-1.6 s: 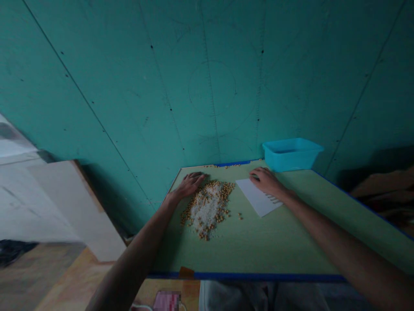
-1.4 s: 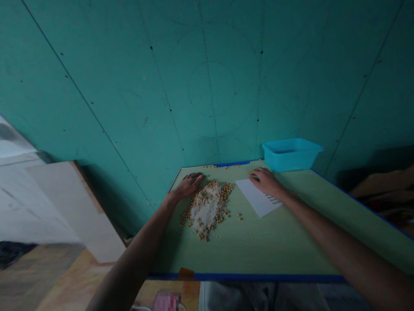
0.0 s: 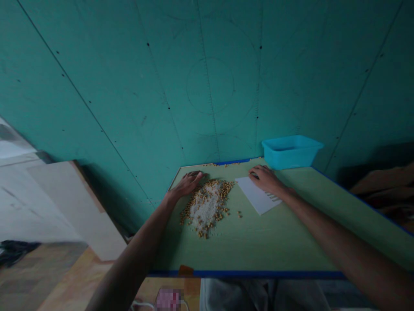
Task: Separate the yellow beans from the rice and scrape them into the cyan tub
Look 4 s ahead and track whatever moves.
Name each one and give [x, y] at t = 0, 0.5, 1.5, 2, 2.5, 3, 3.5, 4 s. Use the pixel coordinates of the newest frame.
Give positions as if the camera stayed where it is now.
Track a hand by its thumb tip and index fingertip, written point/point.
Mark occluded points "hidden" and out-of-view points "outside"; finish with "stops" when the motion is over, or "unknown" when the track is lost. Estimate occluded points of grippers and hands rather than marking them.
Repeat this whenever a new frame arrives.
cyan plastic tub: [292, 152] [292, 152] [292, 152] [292, 152] [292, 152] [292, 144] [212, 161] [212, 161]
left hand: [202, 175]/[206, 175] [201, 174]/[206, 176] [201, 173]/[204, 175] [201, 173]/[205, 176] [201, 174]/[206, 176] [201, 174]/[206, 176] [184, 154]/[202, 154] [180, 150]/[197, 148]
right hand: [251, 174]/[248, 174] [250, 174]/[248, 174] [240, 172]/[240, 172] [215, 190]/[215, 191] [248, 163]/[245, 157] [275, 155]/[275, 153] [232, 179]/[228, 185] [232, 181]/[226, 187]

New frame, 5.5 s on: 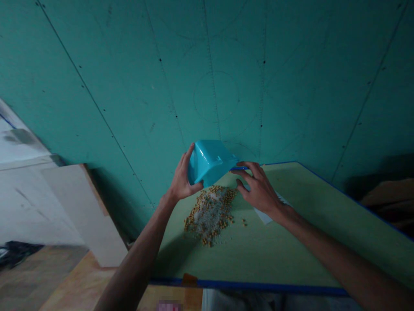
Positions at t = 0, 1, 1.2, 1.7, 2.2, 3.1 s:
cyan plastic tub: [212, 162] [211, 164] [212, 163] [188, 151] [181, 154] [180, 147]
white slotted scraper: [267, 211] [267, 211] [267, 211] [267, 211] [267, 211] [252, 193]
left hand: [203, 184]/[192, 146] [201, 173]/[186, 142] [201, 174]/[185, 141] [178, 158]/[166, 145] [173, 157]/[165, 153] [167, 149]/[176, 147]
right hand: [239, 180]/[231, 174] [233, 194]/[222, 182] [234, 193]/[224, 179] [250, 179]/[251, 175] [250, 204]/[266, 179] [251, 186]/[250, 180]

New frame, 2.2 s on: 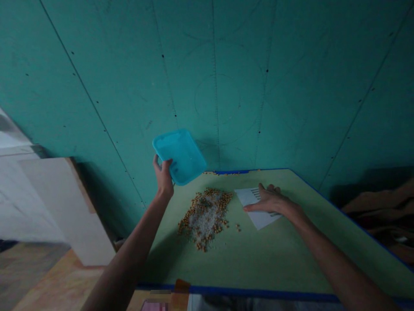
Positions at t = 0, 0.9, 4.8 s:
white slotted scraper: [259, 208] [246, 197] [253, 175]
left hand: [170, 159]/[162, 153] [165, 151]/[174, 148] unknown
right hand: [244, 208]/[260, 185] [246, 192]/[246, 186] [261, 169]/[261, 169]

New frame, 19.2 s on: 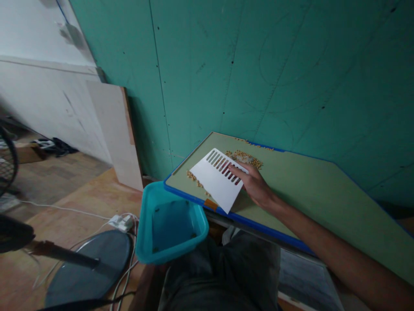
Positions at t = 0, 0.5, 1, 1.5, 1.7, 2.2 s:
white slotted scraper: [219, 178] [208, 181] [199, 186] [230, 157] [238, 129] [231, 127]
right hand: [228, 166]/[220, 166] [216, 168]/[211, 172] [208, 173]/[203, 178] [238, 146]/[234, 148] [243, 127]/[240, 129] [238, 129]/[236, 127]

